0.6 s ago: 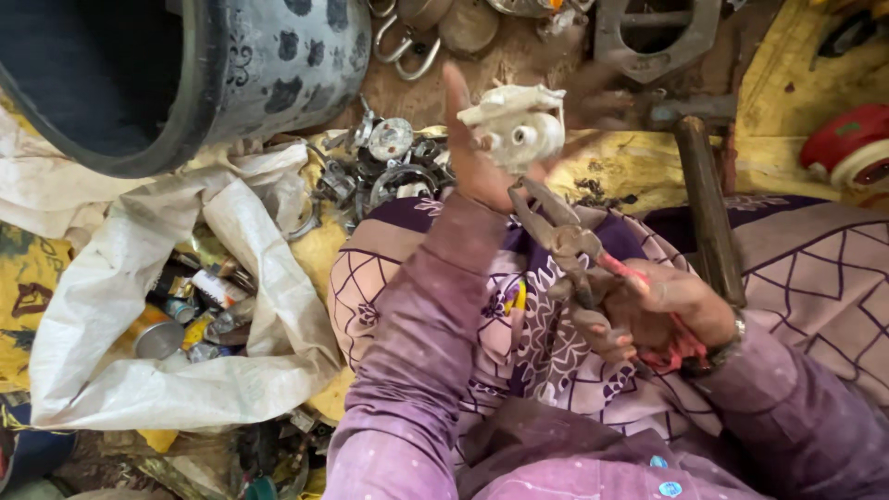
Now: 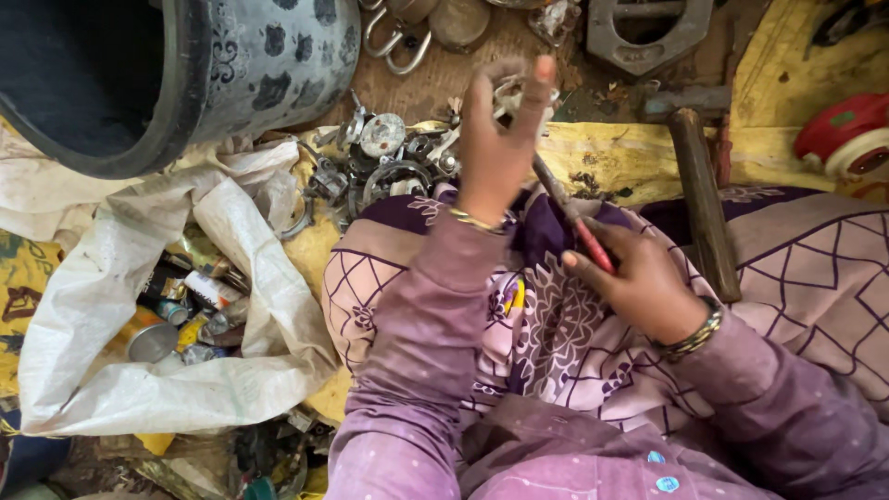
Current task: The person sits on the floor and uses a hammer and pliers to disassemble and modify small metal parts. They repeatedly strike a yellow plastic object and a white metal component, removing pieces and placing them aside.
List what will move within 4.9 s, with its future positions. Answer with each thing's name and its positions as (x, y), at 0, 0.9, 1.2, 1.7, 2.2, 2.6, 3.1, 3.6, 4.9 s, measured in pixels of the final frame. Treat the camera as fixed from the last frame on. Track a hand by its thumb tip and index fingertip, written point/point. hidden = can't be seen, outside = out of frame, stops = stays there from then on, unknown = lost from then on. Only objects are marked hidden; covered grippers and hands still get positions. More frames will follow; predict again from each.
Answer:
white plastic and metal component: (520, 103) (522, 115) (512, 126) (463, 94) (483, 105) (490, 106) (489, 105) (505, 112) (527, 115)
red-handled pliers: (572, 218) (566, 225) (568, 245) (581, 214) (551, 233) (557, 226) (553, 226) (557, 217) (571, 212)
left hand: (538, 76)/(524, 67) (542, 89)/(529, 82) (450, 49)/(553, 50) (429, 50)/(446, 44) (446, 53)/(485, 62) (455, 56)/(493, 61) (458, 55)/(493, 62) (475, 57)/(507, 71) (529, 71)/(525, 78)
right hand: (574, 266)/(586, 239) (566, 271)/(575, 244) (627, 288)/(582, 289) (597, 258)/(584, 263) (587, 276)/(566, 256) (595, 268)/(575, 248) (587, 267)/(566, 248) (589, 262)/(560, 242) (574, 264)/(580, 239)

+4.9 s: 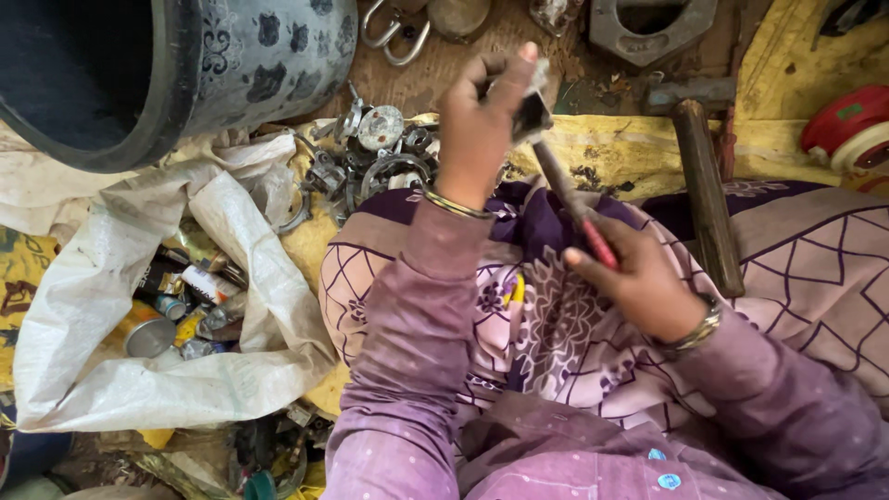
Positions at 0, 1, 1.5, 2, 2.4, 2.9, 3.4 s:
white plastic and metal component: (528, 106) (526, 105) (505, 109) (517, 87) (495, 82) (507, 75) (537, 85)
red-handled pliers: (572, 206) (569, 218) (563, 228) (569, 243) (596, 190) (583, 196) (579, 197)
left hand: (530, 60)/(526, 67) (508, 64)/(516, 58) (470, 59)/(533, 57) (472, 50)/(525, 36) (469, 61)/(489, 32) (502, 66)/(495, 30) (542, 88)/(543, 48)
right hand: (575, 258)/(581, 234) (580, 260)/(572, 261) (599, 262)/(570, 269) (620, 286)/(566, 281) (606, 220)/(598, 233) (619, 243)/(589, 230) (608, 246)/(583, 233)

